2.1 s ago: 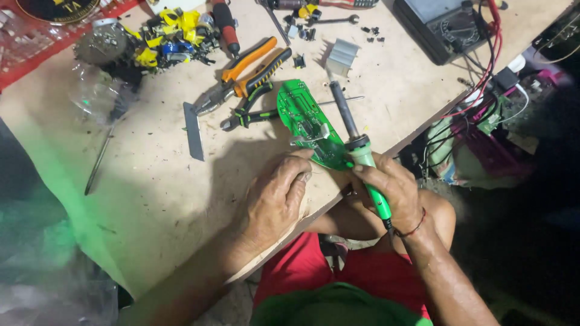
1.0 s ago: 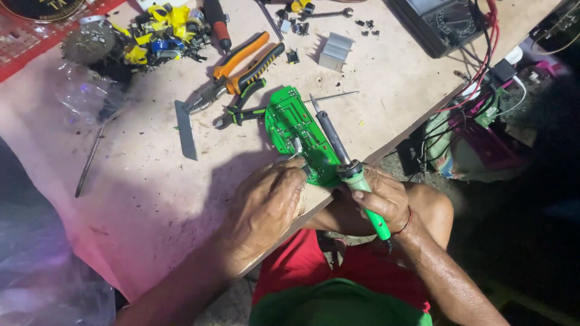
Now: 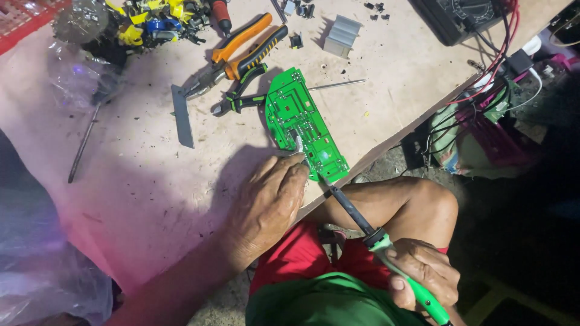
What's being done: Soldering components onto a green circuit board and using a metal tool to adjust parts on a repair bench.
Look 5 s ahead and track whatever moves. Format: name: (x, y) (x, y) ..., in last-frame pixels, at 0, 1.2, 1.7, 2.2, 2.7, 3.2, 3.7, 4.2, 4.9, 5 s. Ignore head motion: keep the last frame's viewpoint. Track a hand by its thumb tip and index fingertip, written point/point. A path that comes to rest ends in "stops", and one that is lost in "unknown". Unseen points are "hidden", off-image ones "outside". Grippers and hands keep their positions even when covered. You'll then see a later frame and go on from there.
right hand: (399, 279)/(394, 258) (391, 273)/(384, 249) (391, 273)/(383, 251) (390, 274)/(380, 252) (381, 270)/(371, 254) (379, 292)/(365, 257) (380, 288)/(368, 259) (375, 275)/(370, 255) (390, 272)/(381, 255) (390, 272)/(380, 255)

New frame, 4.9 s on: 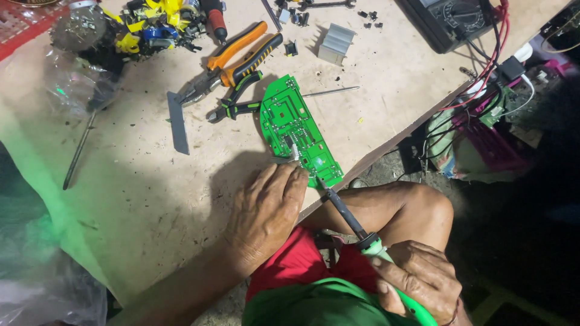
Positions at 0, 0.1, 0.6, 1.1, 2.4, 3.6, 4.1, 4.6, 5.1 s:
green-handled soldering iron: (371, 245) (370, 244) (368, 240) (367, 241) (367, 242) (360, 245) (361, 244) (362, 246) (360, 239)
right hand: (382, 279)/(373, 262) (382, 278)/(372, 261) (378, 274)/(370, 257) (378, 273)/(369, 257) (378, 274)/(369, 260) (389, 300)/(355, 274) (389, 296)/(360, 272) (393, 306)/(368, 281) (378, 272)/(360, 256)

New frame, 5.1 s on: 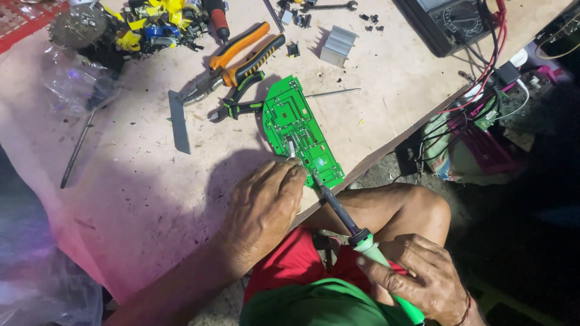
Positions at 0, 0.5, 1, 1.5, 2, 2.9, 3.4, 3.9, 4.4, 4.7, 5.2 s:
right hand: (379, 273)/(362, 256) (386, 288)/(362, 257) (384, 283)/(361, 256) (383, 280)/(362, 256) (382, 286)/(362, 257) (380, 288)/(363, 258) (377, 285)/(363, 257) (383, 282)/(364, 255) stops

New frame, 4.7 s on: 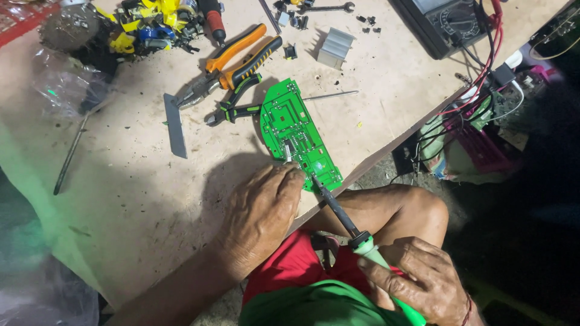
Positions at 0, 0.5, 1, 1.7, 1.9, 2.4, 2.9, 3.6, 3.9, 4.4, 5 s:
green-handled soldering iron: (361, 243) (361, 243) (361, 244) (361, 243) (361, 243) (363, 242) (371, 235) stops
right hand: (380, 281)/(363, 260) (379, 285)/(359, 261) (378, 278)/(362, 261) (377, 273)/(362, 260) (377, 276)/(360, 259) (382, 282)/(365, 258) (388, 267)/(381, 249) (384, 273)/(376, 254) (386, 272)/(378, 252) (385, 271)/(374, 252) (386, 275)/(377, 256)

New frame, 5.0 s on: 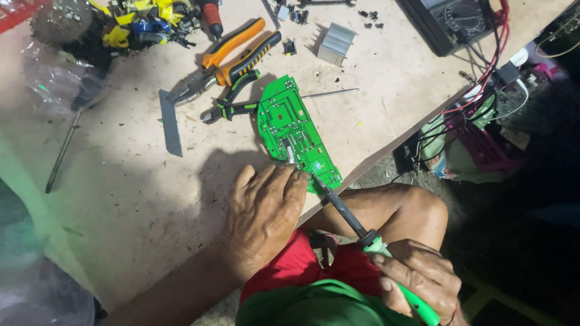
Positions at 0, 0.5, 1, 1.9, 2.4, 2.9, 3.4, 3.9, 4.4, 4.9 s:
right hand: (385, 278)/(376, 259) (384, 275)/(375, 255) (383, 274)/(371, 254) (385, 277)/(374, 256) (384, 276)/(374, 255) (383, 275)/(373, 255) (382, 273)/(372, 254) (380, 273)/(372, 257) (396, 292)/(370, 259) (391, 284)/(372, 258)

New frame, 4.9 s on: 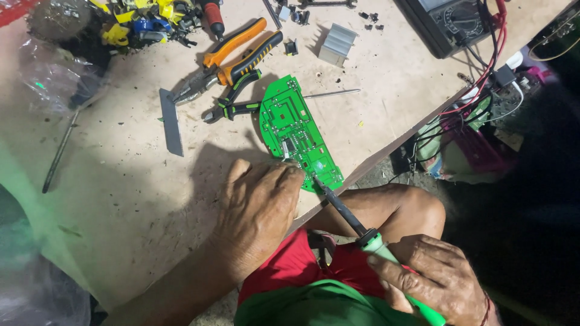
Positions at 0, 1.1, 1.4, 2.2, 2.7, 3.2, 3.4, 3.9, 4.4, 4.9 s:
green-handled soldering iron: (370, 241) (368, 242) (369, 244) (347, 169) (387, 145) (439, 73) (434, 74) (420, 103) (408, 111) (404, 109)
green circuit board with yellow reverse side: (297, 134) (297, 134) (297, 134) (296, 136) (308, 127) (342, 81) (333, 89) (339, 119) (329, 124) (331, 123)
left hand: (290, 184)/(298, 181) (291, 188)/(299, 188) (291, 188)/(298, 189) (285, 183)/(292, 188) (261, 161)/(271, 155) (218, 143)/(220, 139) (230, 159)/(232, 164) (192, 154)/(204, 143) (166, 120)/(154, 128) (172, 133)/(163, 151)
right hand: (391, 284)/(373, 258) (399, 289)/(371, 260) (392, 288)/(373, 261) (352, 203)/(342, 190) (362, 166)/(362, 161) (409, 99)/(445, 88) (406, 110)/(436, 103) (404, 130)/(429, 121) (393, 136)/(417, 131) (391, 138)/(412, 129)

